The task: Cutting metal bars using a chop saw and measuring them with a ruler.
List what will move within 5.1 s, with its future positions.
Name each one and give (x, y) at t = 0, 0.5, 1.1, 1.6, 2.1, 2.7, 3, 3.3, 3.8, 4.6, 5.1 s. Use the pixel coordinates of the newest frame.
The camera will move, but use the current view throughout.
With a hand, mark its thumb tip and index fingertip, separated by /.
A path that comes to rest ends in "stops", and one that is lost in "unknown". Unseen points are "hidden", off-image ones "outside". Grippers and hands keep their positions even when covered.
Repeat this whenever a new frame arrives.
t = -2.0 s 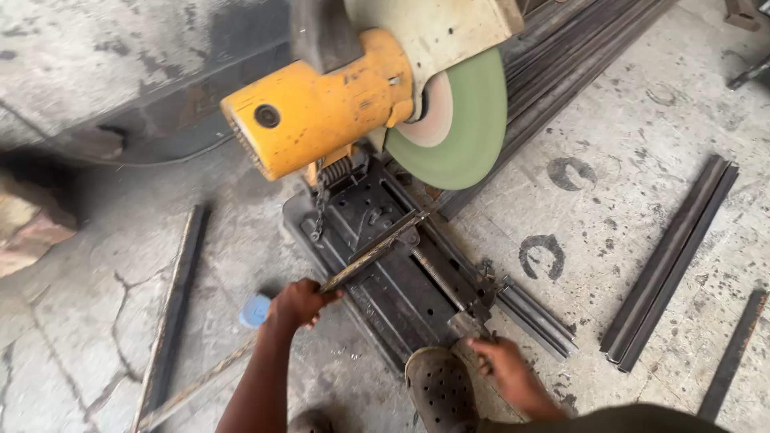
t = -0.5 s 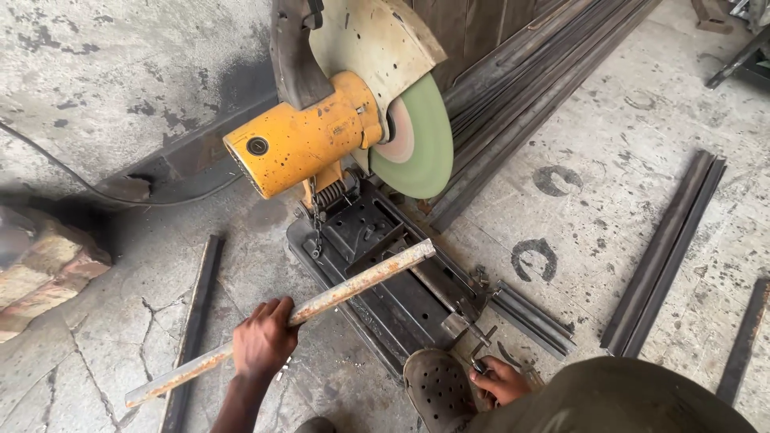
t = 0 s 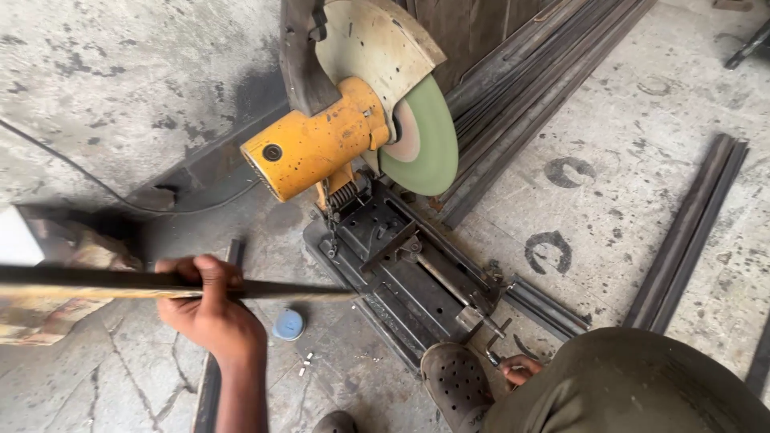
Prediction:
rusty metal angle bar: (168, 286) (304, 314) (305, 317) (299, 326) (296, 330) (288, 335) stops
yellow chop saw: (361, 154) (361, 154) (361, 154) (361, 154) (361, 154) (371, 184) (370, 204) (370, 211) stops
left hand: (229, 259)/(227, 274) (265, 308)/(284, 293) (313, 307)/(299, 306) (322, 305)/(311, 307) (325, 305)/(309, 310) stops

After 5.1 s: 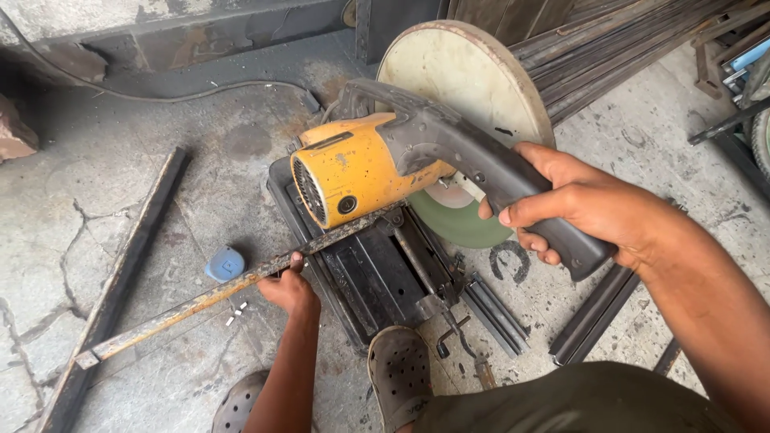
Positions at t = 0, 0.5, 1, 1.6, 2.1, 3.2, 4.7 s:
left hand: (297, 255)/(276, 259) (298, 258)/(275, 260) (298, 259)/(277, 263) (296, 257)/(278, 253) (286, 257)/(255, 258) (286, 254)/(267, 257) (281, 250)/(264, 256)
right hand: (508, 219)/(483, 184) (509, 222)/(486, 185) (512, 229)/(487, 183) (505, 231)/(484, 189) (505, 234)/(485, 193) (503, 243)/(485, 200) (501, 252)/(484, 209)

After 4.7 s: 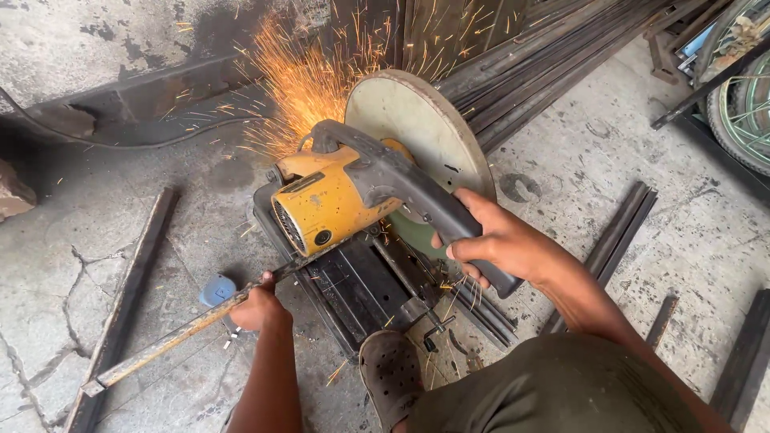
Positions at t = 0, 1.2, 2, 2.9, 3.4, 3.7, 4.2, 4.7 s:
rusty metal angle bar: (243, 297) (242, 294) (222, 298) (473, 260) (547, 261) (539, 303) (513, 371) (507, 345)
yellow chop saw: (368, 209) (368, 210) (398, 140) (398, 140) (398, 140) (398, 140) (391, 142) (387, 174)
left hand: (265, 277)/(250, 285) (265, 273)/(249, 277) (229, 273)/(225, 277) (480, 241)/(477, 253) (589, 339)/(547, 291) (619, 237)/(603, 229) outside (512, 129)/(469, 106)
right hand: (452, 255)/(435, 217) (453, 262)/(437, 222) (575, 200)/(576, 144) (532, 313)/(549, 251) (539, 345)/(529, 325) (555, 375)/(550, 366) (516, 393)/(523, 372) (508, 360)/(510, 340)

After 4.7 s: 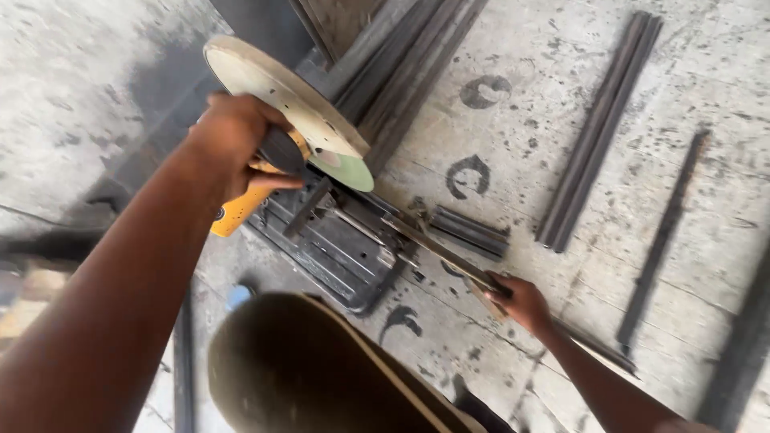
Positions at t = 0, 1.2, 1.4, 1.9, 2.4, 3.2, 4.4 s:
rusty metal angle bar: (484, 281) (471, 284) (465, 281) (475, 292) (476, 295) (477, 291) (473, 305)
yellow chop saw: (283, 174) (293, 204) (293, 200) (291, 215) (291, 227) (301, 218) (301, 221)
left hand: (277, 109)/(251, 101) (349, 212)/(267, 183) (355, 214)/(276, 186) (367, 228)/(306, 195) (364, 247)/(315, 221) (359, 226)/(301, 198) (342, 228)/(291, 213)
right hand: (487, 296)/(488, 275) (466, 297)/(477, 307) (464, 298)/(473, 306) (464, 302)/(474, 308) (467, 303)/(477, 311) (471, 305)/(472, 306) (473, 320)/(476, 319)

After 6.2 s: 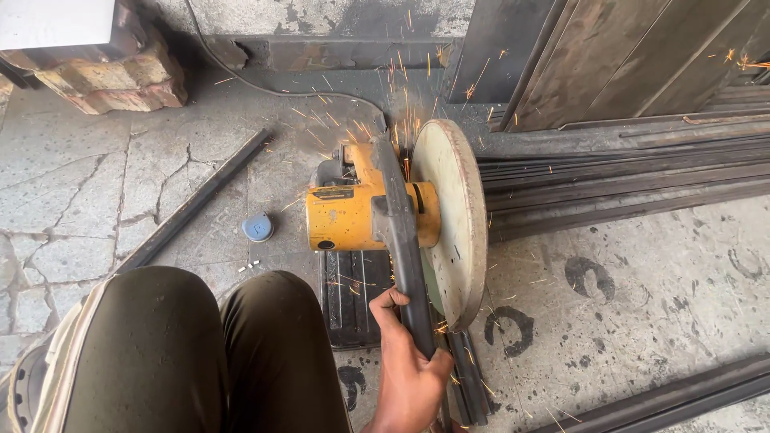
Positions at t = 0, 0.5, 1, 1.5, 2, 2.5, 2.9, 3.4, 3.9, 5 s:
yellow chop saw: (391, 223) (393, 224) (394, 223) (392, 221) (392, 224) (392, 225) (393, 225) (396, 227) (394, 229) (370, 193)
left hand: (436, 352)/(403, 297) (437, 351)/(406, 300) (439, 349)/(408, 299) (436, 349)/(407, 300) (436, 350)/(407, 303) (438, 353)/(406, 305) (438, 352)/(408, 305) (439, 354)/(409, 304) (438, 353)/(411, 301) (450, 163)/(385, 97)

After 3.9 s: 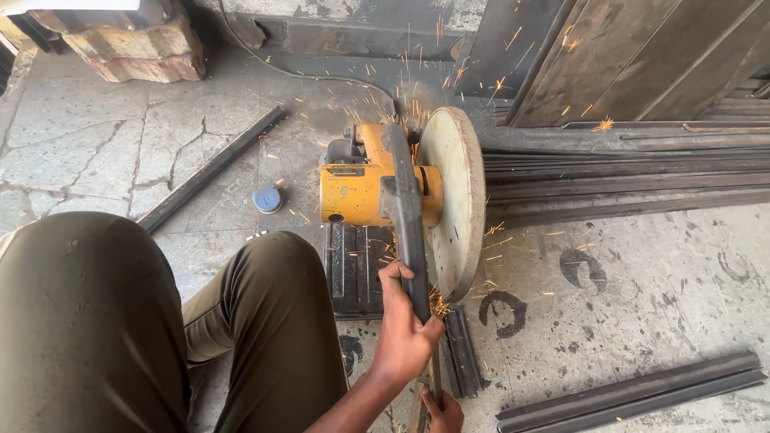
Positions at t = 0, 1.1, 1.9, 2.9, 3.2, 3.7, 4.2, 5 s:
rusty metal angle bar: (437, 387) (435, 394) outside (449, 419) (457, 428) (454, 422) (442, 411) (441, 364)
yellow chop saw: (397, 202) (377, 162) (377, 170) (364, 161) (365, 165) (363, 159) (356, 155) (359, 150)
left hand: (433, 320)/(410, 270) (453, 132)/(396, 73) (470, 129)/(402, 96) (454, 131)/(402, 89) (455, 128)/(402, 80) (456, 128)/(406, 76) (452, 125)/(405, 73) (448, 124)/(414, 76)
right hand: (424, 388)/(427, 391) (429, 412)/(433, 426) outside outside/(452, 420) outside/(461, 425) outside (442, 430)/outside (450, 369)/(428, 381)

